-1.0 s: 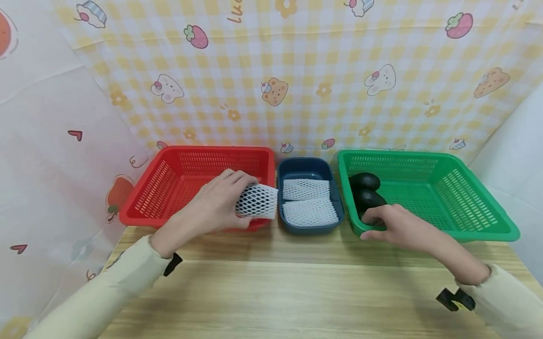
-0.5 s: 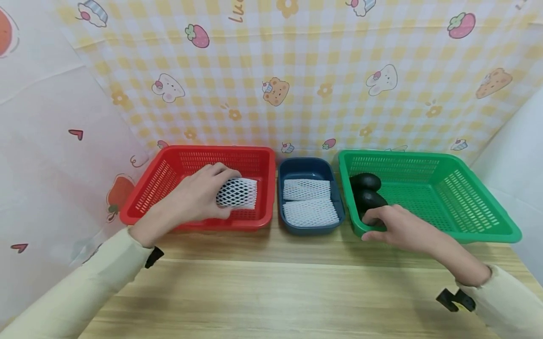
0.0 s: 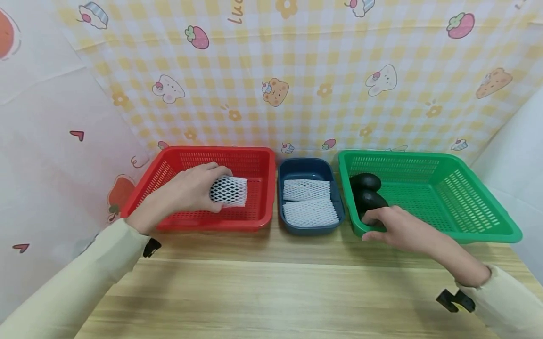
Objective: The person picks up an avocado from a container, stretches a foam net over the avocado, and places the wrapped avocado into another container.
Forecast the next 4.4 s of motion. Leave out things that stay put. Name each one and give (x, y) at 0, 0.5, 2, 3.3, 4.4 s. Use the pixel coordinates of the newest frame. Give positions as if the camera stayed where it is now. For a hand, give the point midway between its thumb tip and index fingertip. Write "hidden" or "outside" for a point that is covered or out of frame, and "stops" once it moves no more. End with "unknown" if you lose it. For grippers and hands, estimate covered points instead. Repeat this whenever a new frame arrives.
avocado wrapped in white foam net: (224, 191) (226, 198) (214, 208) stops
left hand: (223, 196) (226, 200) (261, 210) (278, 225) (256, 230)
right hand: (360, 237) (360, 237) (361, 239) (364, 240) (390, 196)

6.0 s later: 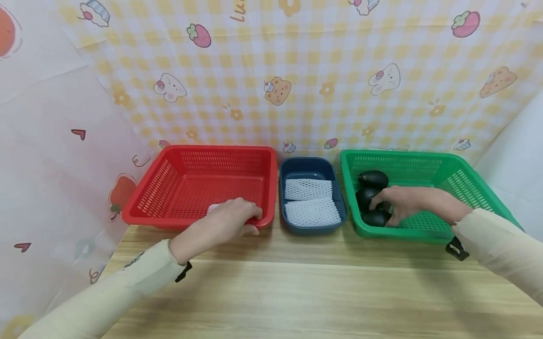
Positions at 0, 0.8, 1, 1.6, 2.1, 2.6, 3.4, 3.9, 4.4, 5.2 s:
dark avocado: (378, 218) (378, 213) (378, 206) (375, 198) (363, 206) (342, 223) (325, 247) (323, 260) stops
left hand: (256, 232) (256, 232) (256, 231) (257, 232) (256, 231) (257, 232) (257, 232) (257, 231) (283, 215) (314, 217)
right hand: (377, 220) (379, 213) (379, 208) (374, 200) (359, 209) (341, 223) (325, 248) (321, 260) stops

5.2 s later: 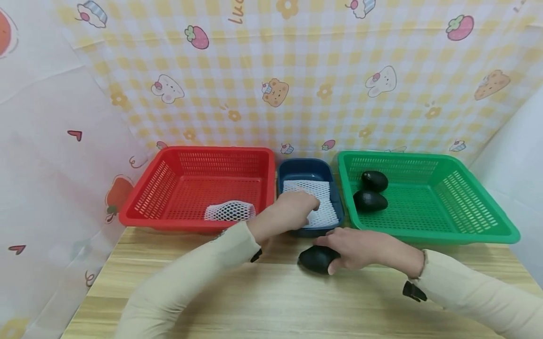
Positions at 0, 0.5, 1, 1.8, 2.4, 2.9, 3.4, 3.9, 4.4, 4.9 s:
white foam net sleeve: (316, 214) (317, 214) (318, 213) (317, 211) (304, 210) (304, 208) (306, 205) (307, 203) (304, 204) (305, 212)
left hand: (311, 218) (314, 216) (312, 215) (305, 211) (290, 213) (290, 208) (292, 201) (291, 197) (292, 196) (277, 212)
right hand: (319, 261) (319, 262) (319, 262) (318, 262) (318, 257) (327, 232) (330, 206) (333, 209) (323, 218) (326, 219)

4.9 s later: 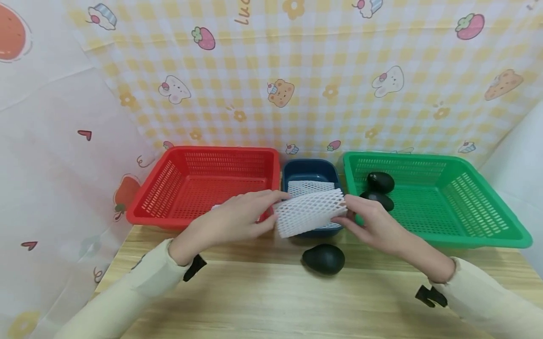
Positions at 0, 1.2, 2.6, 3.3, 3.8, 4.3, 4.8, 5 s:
white foam net sleeve: (310, 213) (296, 214) (299, 206) (299, 206) (299, 209) stops
left hand: (281, 212) (261, 181) (268, 195) (268, 197) (269, 199) (268, 202) stops
right hand: (331, 220) (325, 256) (324, 263) stops

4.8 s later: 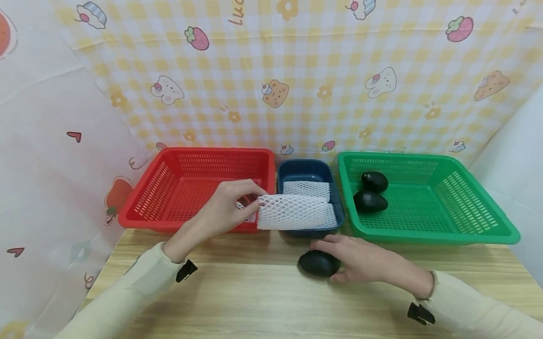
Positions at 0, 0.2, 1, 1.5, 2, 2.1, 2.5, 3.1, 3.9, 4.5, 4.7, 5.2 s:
dark avocado: (319, 264) (321, 261) (342, 235) (351, 216) (344, 213) (342, 213) (335, 214) (332, 216) (324, 220) (323, 218) stops
white foam net sleeve: (293, 212) (293, 212) (293, 209) (294, 211) (295, 212) (296, 213) (298, 213) (298, 216) (304, 218) stops
left hand: (263, 204) (263, 203) (263, 202) (263, 202) (266, 203) (266, 204) (269, 205) (278, 202) (312, 218) stops
right hand: (318, 267) (320, 264) (341, 238) (351, 221) (344, 217) (343, 216) (335, 215) (331, 219) (323, 220) (330, 220) stops

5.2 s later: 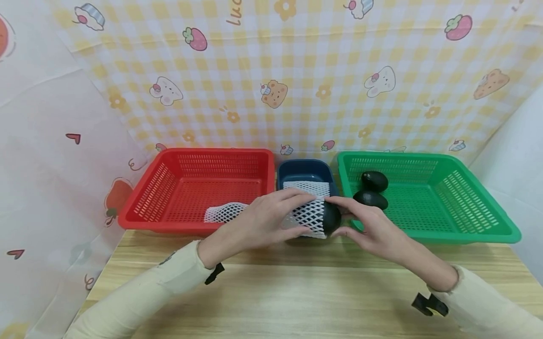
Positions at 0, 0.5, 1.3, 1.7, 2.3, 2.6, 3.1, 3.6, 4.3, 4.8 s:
dark avocado: (318, 218) (315, 218) (312, 221) (311, 221) (309, 220) (308, 220) (306, 222) (304, 223) (301, 225) (300, 226)
left hand: (311, 218) (313, 221) (312, 224) (313, 225) (314, 224) (315, 224) (316, 227) (314, 228) (311, 231) (309, 233)
right hand: (329, 218) (328, 220) (328, 223) (326, 222) (326, 223) (324, 222) (322, 225) (318, 226) (318, 227) (319, 219)

